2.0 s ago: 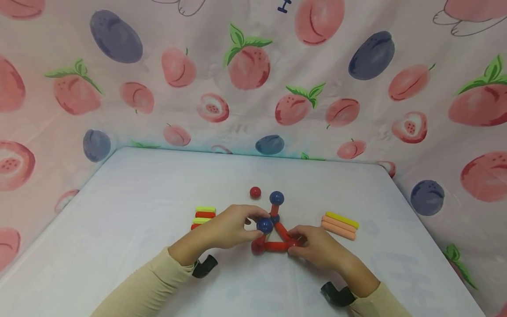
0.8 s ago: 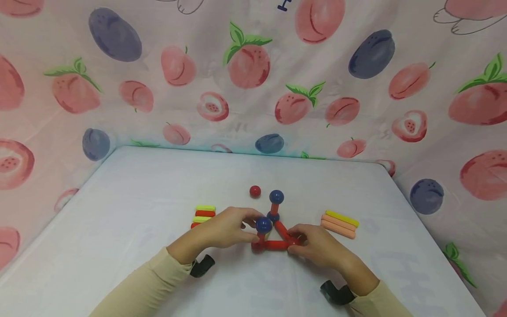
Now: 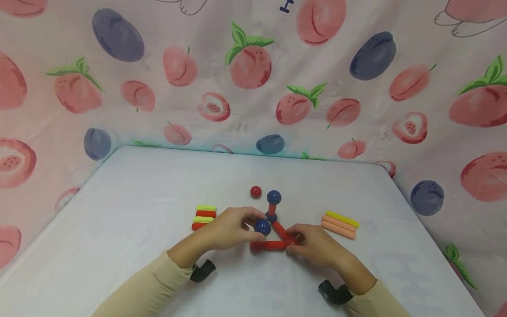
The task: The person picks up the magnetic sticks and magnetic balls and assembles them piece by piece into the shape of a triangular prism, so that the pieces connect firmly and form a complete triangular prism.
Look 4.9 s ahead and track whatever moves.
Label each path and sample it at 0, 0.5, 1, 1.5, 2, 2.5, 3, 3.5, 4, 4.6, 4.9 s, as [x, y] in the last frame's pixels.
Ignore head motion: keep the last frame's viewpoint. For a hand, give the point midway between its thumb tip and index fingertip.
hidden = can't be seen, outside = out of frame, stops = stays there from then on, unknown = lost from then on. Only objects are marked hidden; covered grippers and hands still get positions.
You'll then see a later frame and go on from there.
triangular magnetic stick-and-ball frame: [272, 230] [257, 230] [246, 226] [244, 222] stops
left hand: [267, 228] [254, 231] [240, 225] [234, 217] [234, 211] [233, 212] [233, 213] [233, 213] [230, 211] [205, 225] [205, 228]
right hand: [285, 242] [271, 238] [260, 236] [258, 234] [259, 233] stops

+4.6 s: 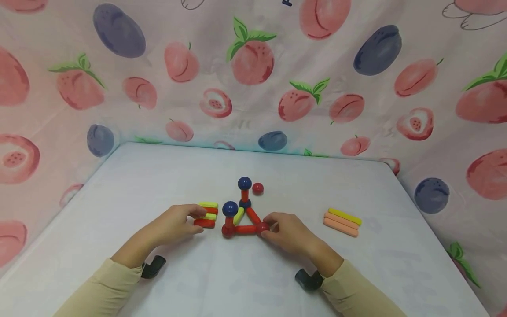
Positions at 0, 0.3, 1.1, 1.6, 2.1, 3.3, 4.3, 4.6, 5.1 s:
triangular magnetic stick-and-ball frame: [244, 217] [244, 216] [244, 216] [244, 216] [245, 219] [247, 220] [251, 223] stops
short red magnetic stick: [204, 224] [204, 224] [203, 230] [205, 230] [212, 227] [218, 223] [224, 224] [229, 221] [233, 214]
left hand: [207, 222] [206, 224] [208, 231] [210, 229] [216, 227] [223, 227] [229, 229] [233, 225] [238, 219]
right hand: [262, 229] [262, 229] [262, 229] [262, 229] [261, 237] [260, 242] [266, 211] [270, 213] [270, 219]

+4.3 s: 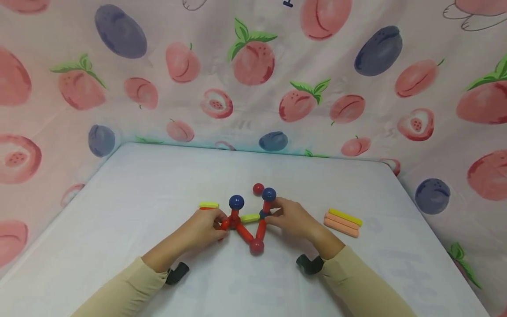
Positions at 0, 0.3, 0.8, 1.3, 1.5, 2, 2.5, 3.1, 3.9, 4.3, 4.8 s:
short red magnetic stick: [225, 225] [229, 221] [234, 215] [234, 222] [238, 228] [245, 233] [246, 234] [245, 233] [240, 229] stops
left hand: [229, 229] [233, 225] [238, 219] [239, 225] [243, 230] [251, 235] [251, 237] [250, 238] [245, 234] [244, 233] [245, 228]
right hand: [267, 212] [270, 213] [271, 219] [271, 220] [271, 220] [271, 220] [271, 220] [273, 222] [274, 228] [274, 231] [277, 235]

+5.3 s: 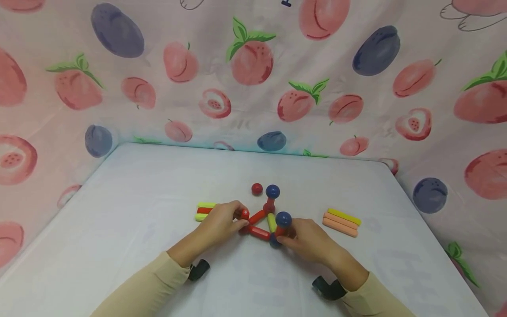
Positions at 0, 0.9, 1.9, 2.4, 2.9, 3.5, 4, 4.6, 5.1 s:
red magnetic ball: [257, 188] [257, 188] [257, 188] [249, 191] [239, 192] [240, 201] [242, 192] [246, 203] [247, 204]
left hand: [250, 219] [250, 218] [260, 186] [250, 187] [244, 190] [244, 200] [245, 193] [249, 204] [251, 204]

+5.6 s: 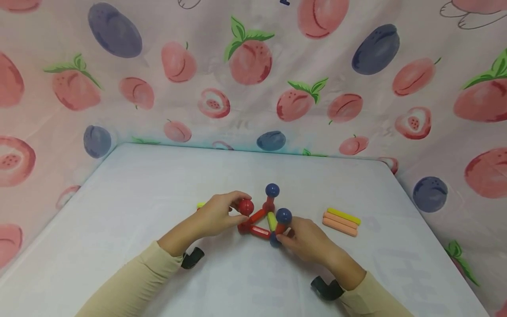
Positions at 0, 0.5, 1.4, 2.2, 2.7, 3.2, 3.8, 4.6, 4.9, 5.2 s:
long peach magnetic stick: [340, 227] [340, 227] [340, 227] [333, 224] [332, 227] [329, 230] [321, 226] [280, 199] [270, 197] [265, 203]
right hand: [279, 235] [279, 229] [278, 222] [330, 223] [329, 224] [324, 226] [316, 223] [280, 199] [270, 199] [265, 204]

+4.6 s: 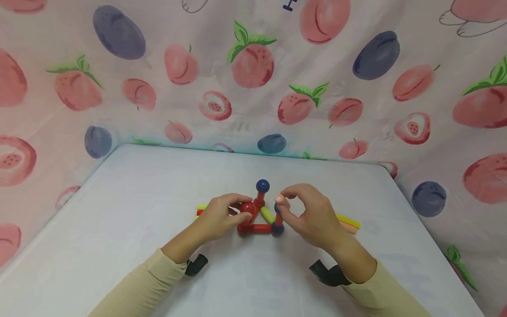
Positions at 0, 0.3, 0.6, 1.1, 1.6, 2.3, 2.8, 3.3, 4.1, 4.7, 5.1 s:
long peach magnetic stick: [282, 202] [272, 200] [266, 205] [265, 212] [268, 210] [265, 209] [264, 215] [264, 213] [264, 217] stops
right hand: [281, 202] [271, 201] [266, 207] [264, 214] [280, 197] [280, 195] [279, 198] [280, 199] [278, 201] [275, 204] [277, 208]

